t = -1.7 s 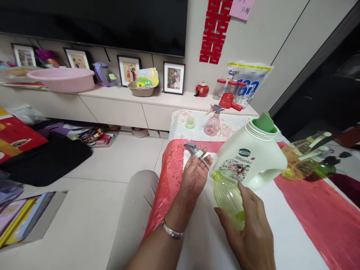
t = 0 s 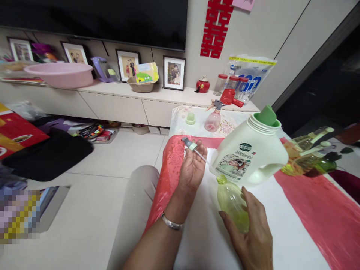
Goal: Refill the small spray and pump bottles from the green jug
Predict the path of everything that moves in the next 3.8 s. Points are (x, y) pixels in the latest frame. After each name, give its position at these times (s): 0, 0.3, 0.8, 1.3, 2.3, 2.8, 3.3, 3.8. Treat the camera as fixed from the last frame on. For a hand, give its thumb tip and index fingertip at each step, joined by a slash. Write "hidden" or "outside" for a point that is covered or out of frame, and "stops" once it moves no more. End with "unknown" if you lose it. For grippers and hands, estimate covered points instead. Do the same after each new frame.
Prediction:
smooth yellow spray bottle: (232, 202) (229, 193) (226, 183) (226, 184) (223, 182) (226, 185) (225, 184) (222, 189)
small grey spray head with short tube: (190, 144) (203, 149) (208, 150) (204, 149) (202, 149) (204, 150) stops
left hand: (188, 149)/(193, 141) (202, 151)/(207, 149) (209, 155)/(215, 153) (205, 153)/(211, 152) (203, 151)/(208, 152) (206, 153)/(209, 152) (206, 154)/(210, 153) (208, 156)/(212, 153)
right hand: (225, 211)/(244, 189) (222, 200)/(240, 179) (220, 189)/(237, 169) (223, 192)/(241, 168) (217, 200)/(242, 179) (225, 200)/(246, 179) (233, 198)/(242, 181) (242, 197)/(232, 181)

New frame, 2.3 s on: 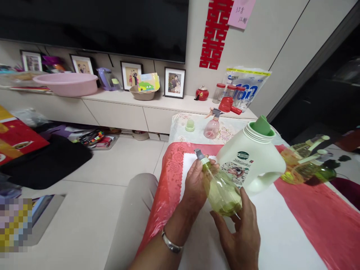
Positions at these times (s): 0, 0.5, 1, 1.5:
smooth yellow spray bottle: (223, 191) (225, 195) (224, 193) (221, 199)
right hand: (217, 210)/(242, 188) (225, 210)/(246, 187) (233, 208)/(242, 190) (242, 207)/(233, 189)

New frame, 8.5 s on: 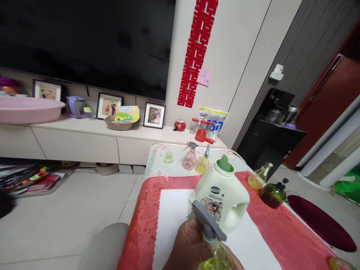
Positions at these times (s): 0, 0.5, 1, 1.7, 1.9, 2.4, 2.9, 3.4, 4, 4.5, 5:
ribbed yellow spray bottle: (217, 262) hidden hidden (262, 174) (263, 172) (260, 166) (257, 160) (252, 155) (284, 184) outside (228, 261)
large grey spray head with long tube: (209, 224) (193, 212) (180, 202) (181, 201) (182, 202) (182, 202) (182, 202) (182, 202) (177, 199) (172, 197) (185, 201)

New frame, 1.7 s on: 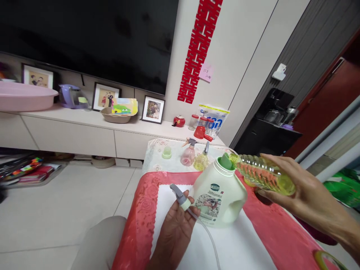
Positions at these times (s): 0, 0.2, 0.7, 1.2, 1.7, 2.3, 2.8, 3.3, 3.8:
ribbed yellow spray bottle: (263, 173) (264, 171) (262, 165) (259, 159) (255, 154) (290, 182) outside (229, 259) (219, 245)
large grey spray head with long tube: (181, 197) (181, 198) (182, 197) (182, 197) (183, 198) (175, 194) (167, 189) (184, 193) (190, 196)
left hand: (182, 207)/(186, 194) (184, 207)/(186, 194) (185, 208)/(187, 194) (184, 207)/(186, 194) (185, 207)/(186, 194) (180, 201)/(180, 190) (176, 195)/(175, 186) (190, 208)/(192, 194) (193, 212)/(197, 197)
right hand: (261, 185)/(261, 156) (262, 182)/(259, 154) (265, 176)/(253, 151) (270, 166)/(245, 146) (269, 157)/(243, 145) (286, 202)/(284, 168) outside/(257, 255) outside/(233, 233) (215, 263)/(225, 227)

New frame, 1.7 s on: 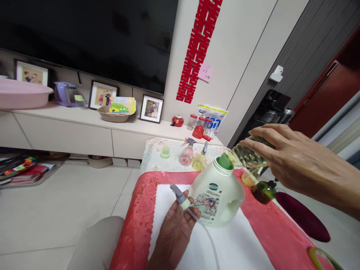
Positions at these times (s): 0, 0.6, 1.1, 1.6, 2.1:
ribbed yellow spray bottle: (252, 154) (285, 181) outside (226, 257) (217, 244)
large grey spray head with long tube: (181, 197) (173, 194) (165, 188) (182, 193) (188, 196)
left hand: (183, 206)/(185, 194) (178, 201)/(178, 190) (175, 195)/(173, 185) (188, 208)/(190, 193) (192, 211)/(195, 197)
right hand: (266, 157)/(241, 145) (282, 201)/(280, 167) outside/(254, 253) outside/(230, 232) (213, 262)/(223, 226)

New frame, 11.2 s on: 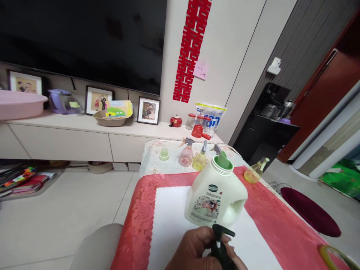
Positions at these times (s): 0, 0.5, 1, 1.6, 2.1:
dark green pump bottle: (226, 263) (258, 247) (288, 232) (256, 165) (250, 158)
dark pump head with tube: (220, 236) (188, 210) (187, 206) (189, 207) (189, 207)
left hand: outside/(223, 239) (191, 219)/(190, 202) (185, 214)/(188, 199) (189, 213)/(192, 199) (189, 214)/(192, 199)

